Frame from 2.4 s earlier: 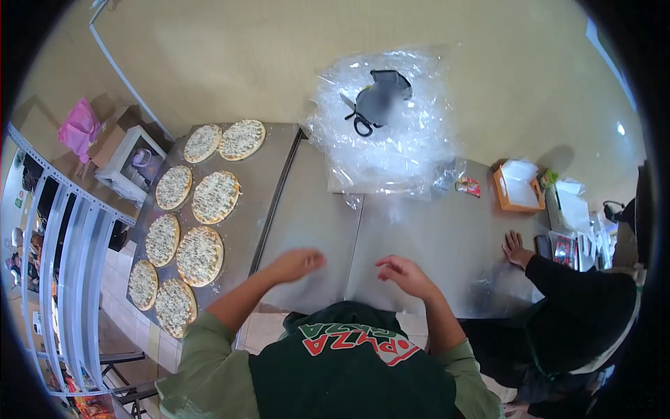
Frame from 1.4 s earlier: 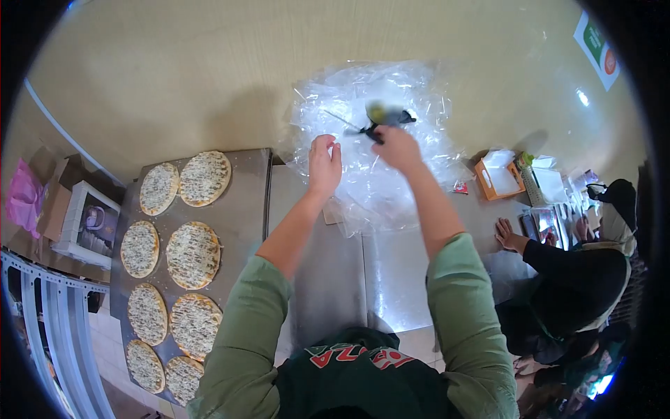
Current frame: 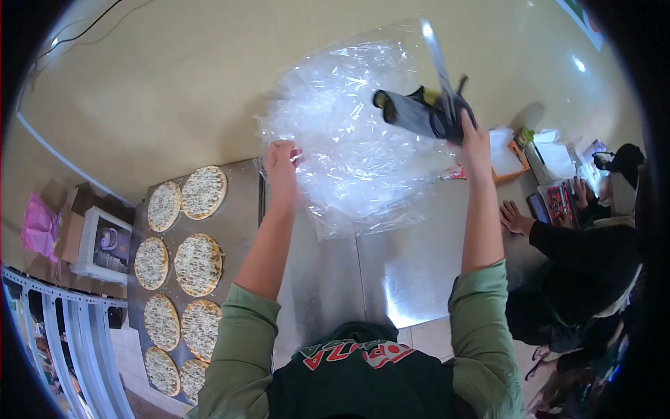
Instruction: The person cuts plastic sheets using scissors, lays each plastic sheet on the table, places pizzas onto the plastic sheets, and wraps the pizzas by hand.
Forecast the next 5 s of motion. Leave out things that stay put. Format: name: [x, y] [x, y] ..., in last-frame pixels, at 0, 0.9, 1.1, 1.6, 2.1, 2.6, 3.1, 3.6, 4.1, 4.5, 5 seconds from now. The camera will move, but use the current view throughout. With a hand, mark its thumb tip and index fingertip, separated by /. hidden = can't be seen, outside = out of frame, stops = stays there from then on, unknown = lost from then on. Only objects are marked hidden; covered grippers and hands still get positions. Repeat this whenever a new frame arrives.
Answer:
black-handled scissors: [448, 92] [421, 191] hidden hidden hidden hidden hidden hidden hidden hidden hidden
gray and yellow cloth mitt: [417, 112] [427, 199] [417, 184] [423, 197] stops
clear plastic sheet: hidden [371, 129] [357, 120] [336, 112] [209, 98] [288, 265] [367, 305] [382, 289] [365, 316] [383, 305] [400, 300]
left hand: [288, 145]/[291, 144] [345, 119]/[335, 114] [336, 107]/[323, 103] [305, 105]/[307, 108] [142, 105]/[159, 100] [234, 274]/[246, 273] [348, 305]/[331, 295] [346, 296]/[354, 313] [325, 296]/[331, 313] [352, 300]/[355, 320] [344, 293]/[357, 292]
right hand: [463, 111]/[451, 113] [419, 193]/[416, 191] [407, 187]/[412, 175] [329, 160]/[323, 137] [339, 160]/[335, 139] [355, 261]/[361, 216] [389, 291]/[381, 289] [420, 279]/[419, 281] [386, 293]/[389, 296] [407, 291]/[408, 294] [432, 288]/[433, 290]

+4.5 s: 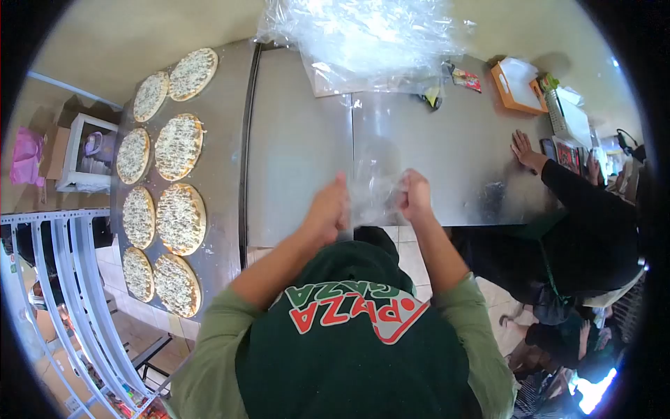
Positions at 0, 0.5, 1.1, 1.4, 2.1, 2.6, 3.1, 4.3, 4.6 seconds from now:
black-handled scissors: hidden hidden hidden hidden hidden hidden [409, 77] [414, 147] [425, 226]
clear plastic sheet: [375, 189] [396, 187] [396, 202] [380, 184] [390, 178] [383, 169] [352, 164] [350, 153] [353, 155]
left hand: [339, 174]/[340, 199] [331, 164]/[346, 167] [364, 154]/[381, 168] [333, 145]/[345, 159] [337, 132]/[343, 144] [338, 151]/[336, 156] [307, 122]/[301, 120] [367, 199]/[369, 192] [373, 197]/[373, 190]
right hand: [403, 181]/[405, 184] [433, 182]/[435, 184] [436, 177]/[430, 170] [432, 171]/[423, 166] [448, 166]/[448, 159] [418, 186]/[411, 178] [376, 227]/[378, 223] [425, 163]/[427, 147] [430, 251]/[419, 232]

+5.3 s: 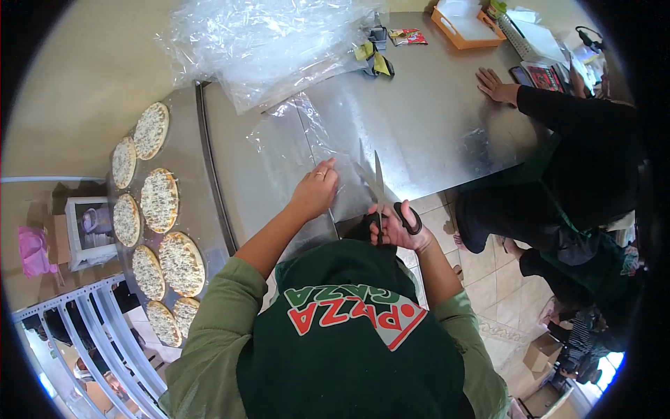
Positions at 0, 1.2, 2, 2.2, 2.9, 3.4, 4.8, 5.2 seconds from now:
black-handled scissors: [383, 201] [370, 194] [355, 190] [353, 184] [347, 177] [341, 219] [346, 206] [344, 200]
clear plastic sheet: [304, 152] [308, 158] [297, 178] [300, 179] [289, 183] [260, 182] stops
left hand: [334, 183]/[331, 176] [337, 196]/[340, 186] [318, 224]/[324, 212] [321, 229]/[326, 217] [306, 237]/[314, 222] [221, 203]/[223, 201] [298, 189]/[294, 183] [315, 191]/[310, 184]
right hand: [409, 202]/[371, 213] [377, 191]/[360, 201] [357, 192]/[349, 201] [354, 188]/[346, 195] [344, 181]/[340, 189] [335, 240]/[333, 223] [359, 203]/[337, 221] [356, 190]/[333, 212]

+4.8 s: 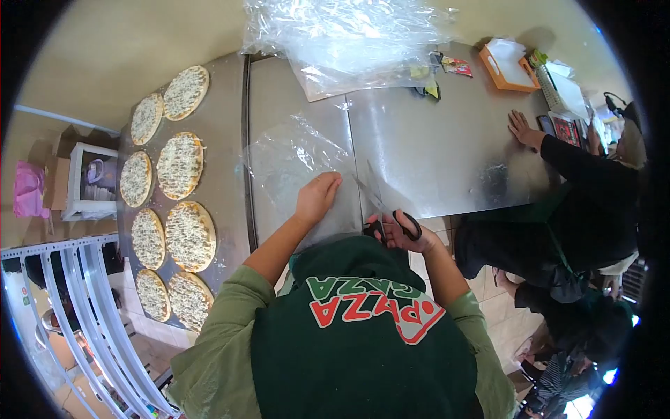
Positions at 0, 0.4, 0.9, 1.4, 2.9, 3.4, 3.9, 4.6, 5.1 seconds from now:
black-handled scissors: [383, 209] [380, 204] [377, 208] [379, 200] [367, 182] [430, 137] [400, 95] stops
clear plastic sheet: [298, 168] [295, 169] [294, 177] [304, 174] [313, 185] [298, 188] [323, 205] [349, 175] [367, 168]
left hand: [341, 184]/[337, 177] [352, 190]/[349, 182] [338, 202]/[343, 191] [342, 208]/[349, 198] [351, 242]/[360, 232] [344, 193]/[339, 187] [350, 165]/[344, 168] [285, 162]/[280, 166] [359, 167]/[360, 145]
right hand: [400, 209]/[372, 222] [397, 196]/[370, 213] [394, 201]/[369, 218] [400, 193]/[367, 213] [374, 183]/[365, 193] [423, 139]/[437, 135] [410, 91]/[413, 81] [439, 168]/[437, 161] [399, 148]/[392, 132]

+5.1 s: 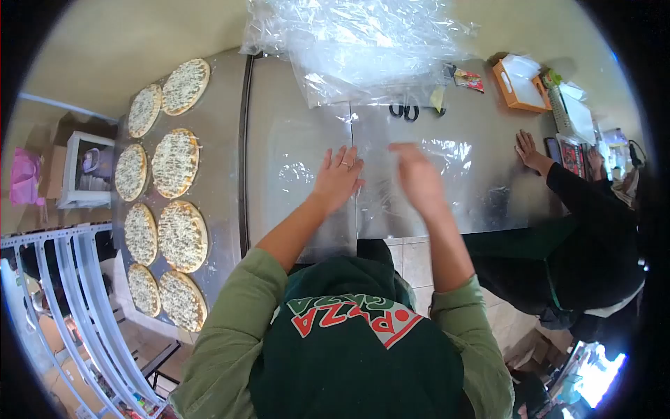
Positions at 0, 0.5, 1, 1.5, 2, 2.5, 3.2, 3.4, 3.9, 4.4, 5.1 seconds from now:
clear plastic sheet: [366, 178] [369, 189] [361, 196] [361, 197] [361, 197] [361, 197] [382, 193] [389, 195] [328, 197] [326, 195] [320, 198]
cheese-topped pizza: [182, 236] [182, 236] [182, 236] [182, 236] [182, 236] [177, 233] [325, 196] [339, 191] stops
left hand: [358, 181]/[361, 158] [334, 211]/[331, 168] [366, 210]/[358, 174] [366, 241]/[350, 193] [207, 250]/[204, 250] [172, 264]/[171, 244] [289, 186]/[310, 178] [307, 177]/[329, 172] [256, 232]/[248, 227] [271, 224]/[264, 222] [274, 217]/[270, 221]
right hand: [401, 168]/[396, 150] [419, 202]/[425, 181] [428, 166]/[433, 144] [428, 208]/[432, 184] [431, 201]/[436, 181] [445, 203]/[459, 187] [460, 202]/[461, 203] [460, 204]/[460, 204] [336, 207]/[342, 169] [316, 196]/[317, 168] [315, 235]/[307, 208]

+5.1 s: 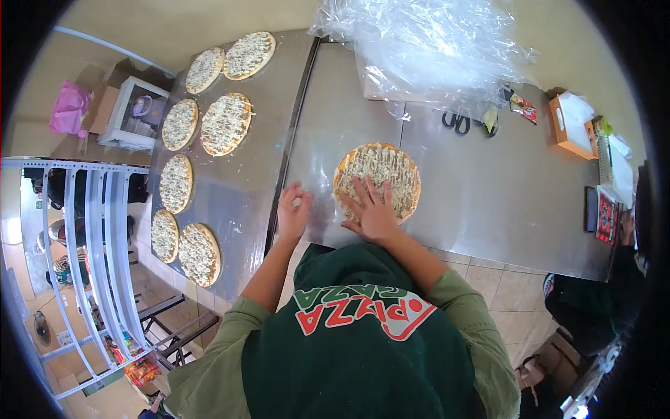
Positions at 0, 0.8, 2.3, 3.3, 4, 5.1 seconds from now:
clear plastic sheet: [358, 189] [376, 186] [533, 217] [543, 206] stops
cheese-topped pizza: [377, 184] [375, 184] [531, 214] [541, 208] stops
clear plastic sheet: hidden hidden hidden [414, 3] [360, 15] [329, 156]
left hand: [309, 194]/[305, 197] [369, 222]/[366, 218] [511, 260]/[511, 242] [402, 0]/outside [324, 13]/[312, 8] [316, 219]/[308, 222]
right hand: [345, 221]/[343, 193] [354, 181]/[350, 165] [547, 225]/[548, 221] [495, 78]/[514, 54] [425, 4]/outside [386, 24]/[380, 5]

